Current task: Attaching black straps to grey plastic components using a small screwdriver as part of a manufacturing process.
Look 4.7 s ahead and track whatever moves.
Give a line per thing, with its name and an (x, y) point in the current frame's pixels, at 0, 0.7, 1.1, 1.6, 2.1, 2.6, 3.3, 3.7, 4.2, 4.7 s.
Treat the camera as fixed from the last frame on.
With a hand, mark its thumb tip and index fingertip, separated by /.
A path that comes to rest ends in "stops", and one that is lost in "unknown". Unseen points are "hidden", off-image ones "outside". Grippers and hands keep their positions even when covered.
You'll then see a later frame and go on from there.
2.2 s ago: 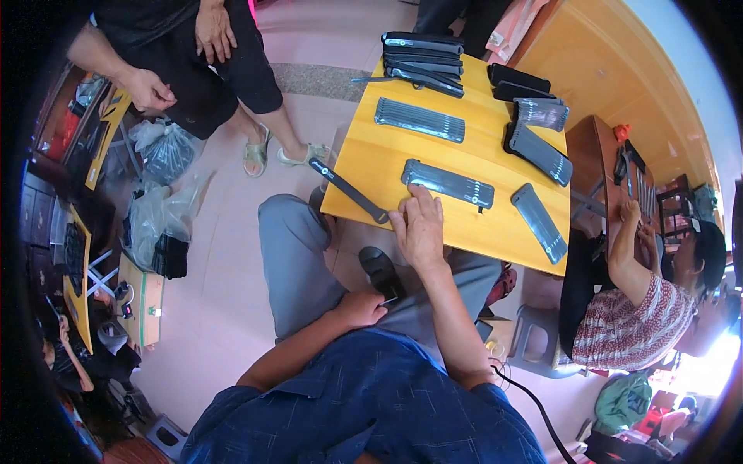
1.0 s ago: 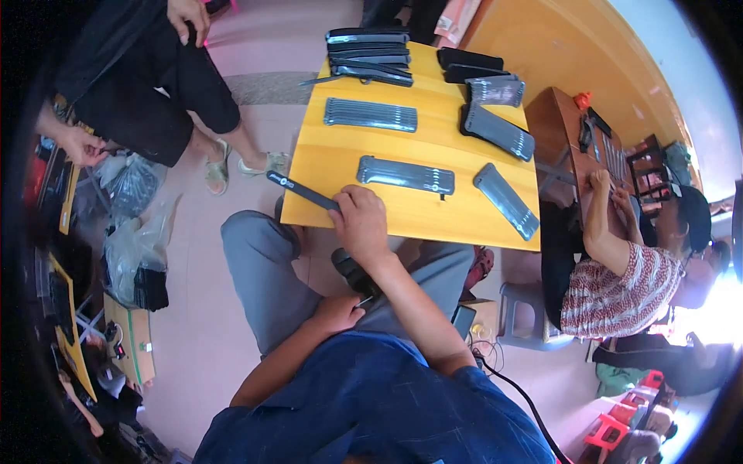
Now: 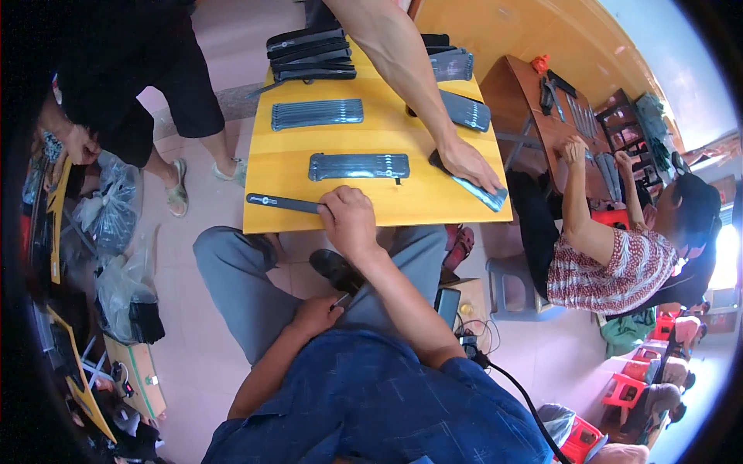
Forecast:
black strap with white logo: (290, 204) (287, 203) (284, 204) (265, 211) (247, 223) (223, 230) (260, 215) (250, 216) (275, 207) (295, 212)
small yellow and black screwdriver: (337, 303) (332, 304) (330, 304) (322, 306) hidden hidden hidden hidden (324, 296) (328, 286)
left hand: (342, 310)/(336, 308) (338, 311)/(332, 306) (336, 310)/(330, 306) (327, 311)/(320, 306) (371, 262)/(356, 238) (448, 193)/(489, 199) (342, 304)/(345, 286) (327, 306)/(327, 297) (331, 302)/(322, 303) (327, 294)/(329, 304)
right hand: (324, 208)/(326, 203) (321, 207)/(324, 203) (320, 208)/(323, 204) (314, 215)/(317, 210) (312, 221)/(312, 213) (294, 223)/(293, 216) (326, 213)/(325, 210) (302, 219)/(309, 206) (312, 216)/(317, 202) (339, 229)/(345, 215)

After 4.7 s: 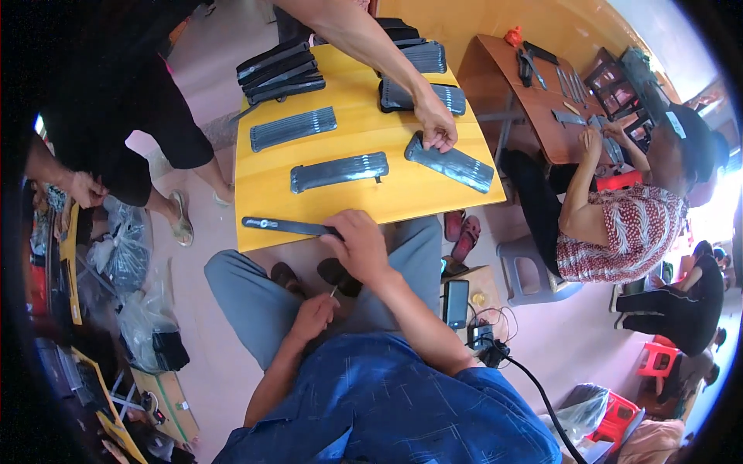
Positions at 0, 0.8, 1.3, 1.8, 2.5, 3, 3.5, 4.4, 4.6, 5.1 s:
black strap with white logo: (290, 226) (313, 257) (334, 249) (344, 257) (356, 276) (366, 301) (367, 284) (335, 233) stops
small yellow and black screwdriver: (332, 293) (313, 290) (317, 289) (321, 313) (311, 303) (319, 304) (323, 275) (292, 263) (305, 253) (314, 241)
left hand: (332, 301)/(336, 311) (311, 297)/(324, 301) (320, 302)/(324, 301) (342, 319)/(329, 306) (319, 307)/(315, 300) (325, 308)/(322, 299) (322, 286)/(321, 276) (295, 277)/(291, 259) (303, 272)/(301, 248) (314, 259)/(316, 237)
right hand: (326, 238)/(329, 223) (346, 278)/(350, 267) (349, 283)/(343, 279) (341, 294)/(335, 290) (351, 300)/(355, 299) (340, 309)/(337, 296) (360, 256)/(358, 250) (334, 234)/(330, 223) (338, 231)/(336, 223) (332, 226)/(331, 223)

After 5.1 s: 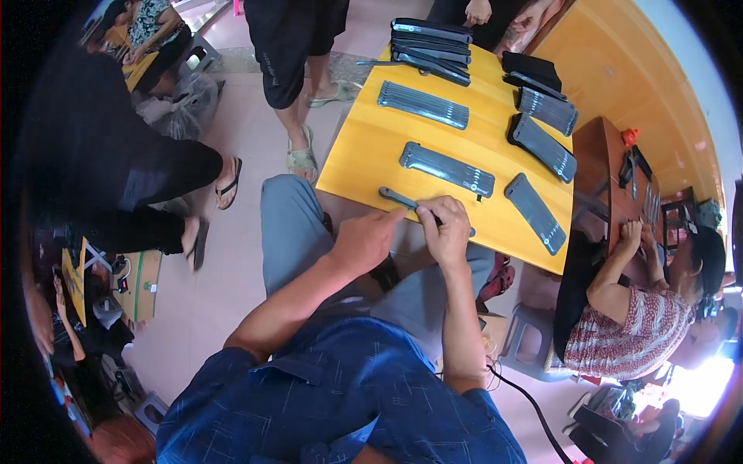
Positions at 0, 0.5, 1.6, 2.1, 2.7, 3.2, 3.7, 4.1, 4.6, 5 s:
black strap with white logo: (423, 210) (422, 210) (418, 206) (423, 210) (420, 210) (421, 209) (429, 226) (419, 232) (402, 239) (384, 239)
small yellow and black screwdriver: (402, 211) (404, 213) (389, 196) (388, 200) (379, 197) (375, 196) (377, 210) (367, 214) (366, 233) (366, 240)
left hand: (392, 227)/(405, 209) (394, 227)/(404, 213) (374, 212)/(388, 191) (375, 212)/(388, 195) (367, 199)/(380, 194) (363, 200)/(375, 196) (362, 217)/(378, 208) (368, 227)/(361, 214) (391, 244)/(374, 243) (387, 246)/(374, 246)
right hand: (423, 208)/(422, 205) (424, 210)/(423, 206) (422, 213)/(422, 209) (403, 206)/(408, 200) (390, 202)/(389, 191) (384, 198)/(387, 197) (387, 211)/(389, 208) (402, 216)/(405, 213) (388, 236)/(387, 233) (390, 243)/(391, 242)

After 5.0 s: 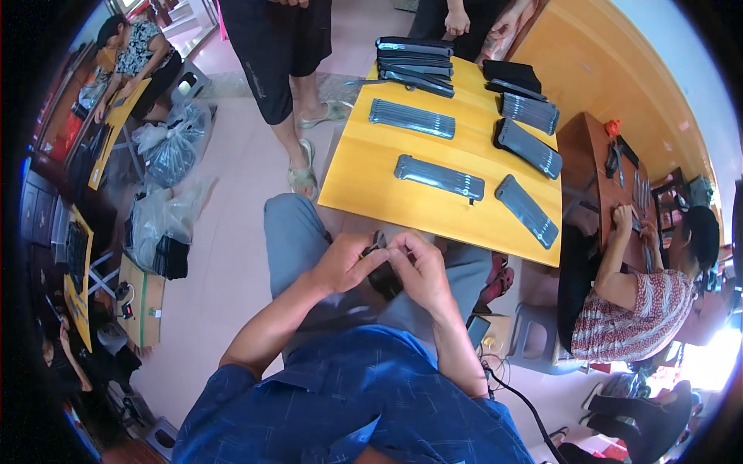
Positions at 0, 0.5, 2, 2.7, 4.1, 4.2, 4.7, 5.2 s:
black strap with white logo: (385, 247) (384, 253) (396, 274) (410, 285) (481, 226) stops
black strap with white logo: hidden hidden hidden hidden (352, 234) (371, 238) (370, 237) (385, 216)
small yellow and black screwdriver: (368, 249) (367, 253) (373, 249) (375, 245) (297, 224) (322, 227) (325, 228) (335, 209)
left hand: (389, 254)/(376, 255) (385, 258)/(380, 257) (391, 251)/(381, 259) (401, 244)/(396, 270) (307, 210)/(317, 236) (336, 212)/(343, 238) (341, 213)/(347, 237) (347, 208)/(351, 226)
right hand: (391, 251)/(392, 250) (392, 251)/(394, 250) (394, 250)/(396, 255) (404, 247)/(407, 267) (466, 223)/(469, 218) (456, 224)/(458, 218) (376, 249)/(379, 232) (392, 228)/(394, 215)

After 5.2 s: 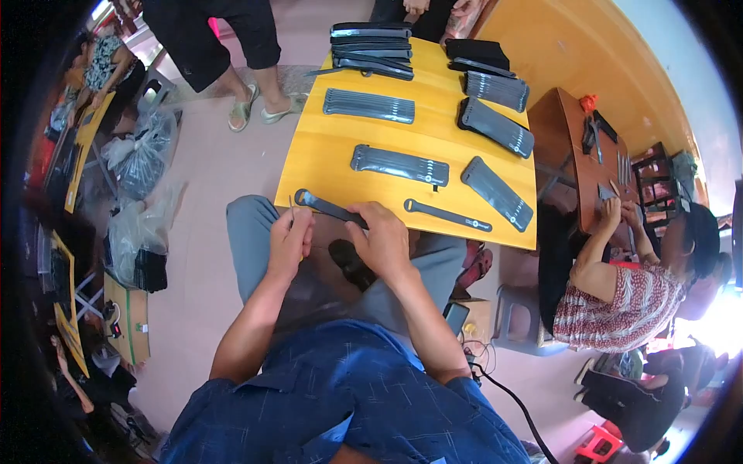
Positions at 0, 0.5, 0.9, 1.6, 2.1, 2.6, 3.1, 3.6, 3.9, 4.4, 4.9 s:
small yellow and black screwdriver: (291, 210) (328, 215) (339, 217) (343, 219) (341, 220) (342, 221) (341, 220) (340, 221) (342, 218) (334, 212) hidden
left hand: (302, 208)/(310, 226) (322, 226)/(325, 210) (333, 233)/(338, 213) (336, 237)/(343, 218) (335, 237)/(344, 218) (334, 239)/(345, 219) (334, 237)/(345, 217) (335, 233)/(336, 201) (331, 234)/(334, 201) (324, 229)/(329, 197) (313, 216)/(320, 192)
right hand: (351, 225)/(352, 211) (355, 213)/(355, 207) (357, 213)/(356, 206) stops

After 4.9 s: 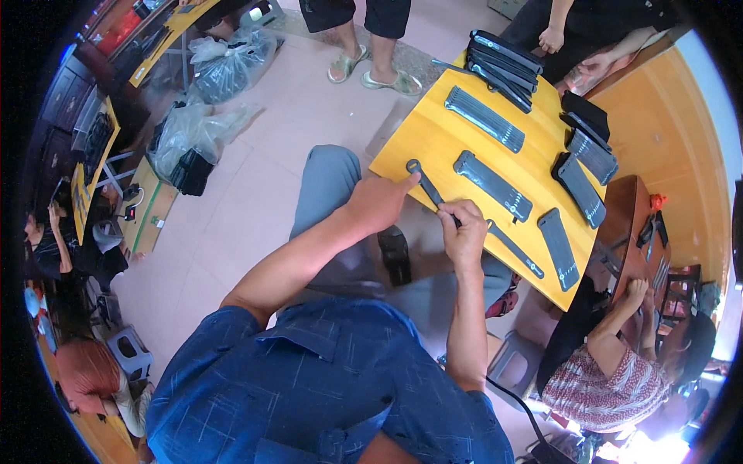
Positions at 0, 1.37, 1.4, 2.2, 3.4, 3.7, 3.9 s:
black strap with white logo: (440, 202) (430, 191) (430, 192) (429, 190) (423, 196) (423, 202) (423, 222)
left hand: (398, 195)/(412, 175) (395, 197)/(407, 169) (395, 197)/(407, 168) (395, 193)/(408, 165) (414, 182)/(410, 190) (416, 184)/(413, 192) (418, 188)/(413, 195)
right hand: (444, 213)/(444, 209) (426, 191)/(431, 187) (426, 191)/(431, 187) (429, 189)/(432, 187) (426, 199)/(430, 194) stops

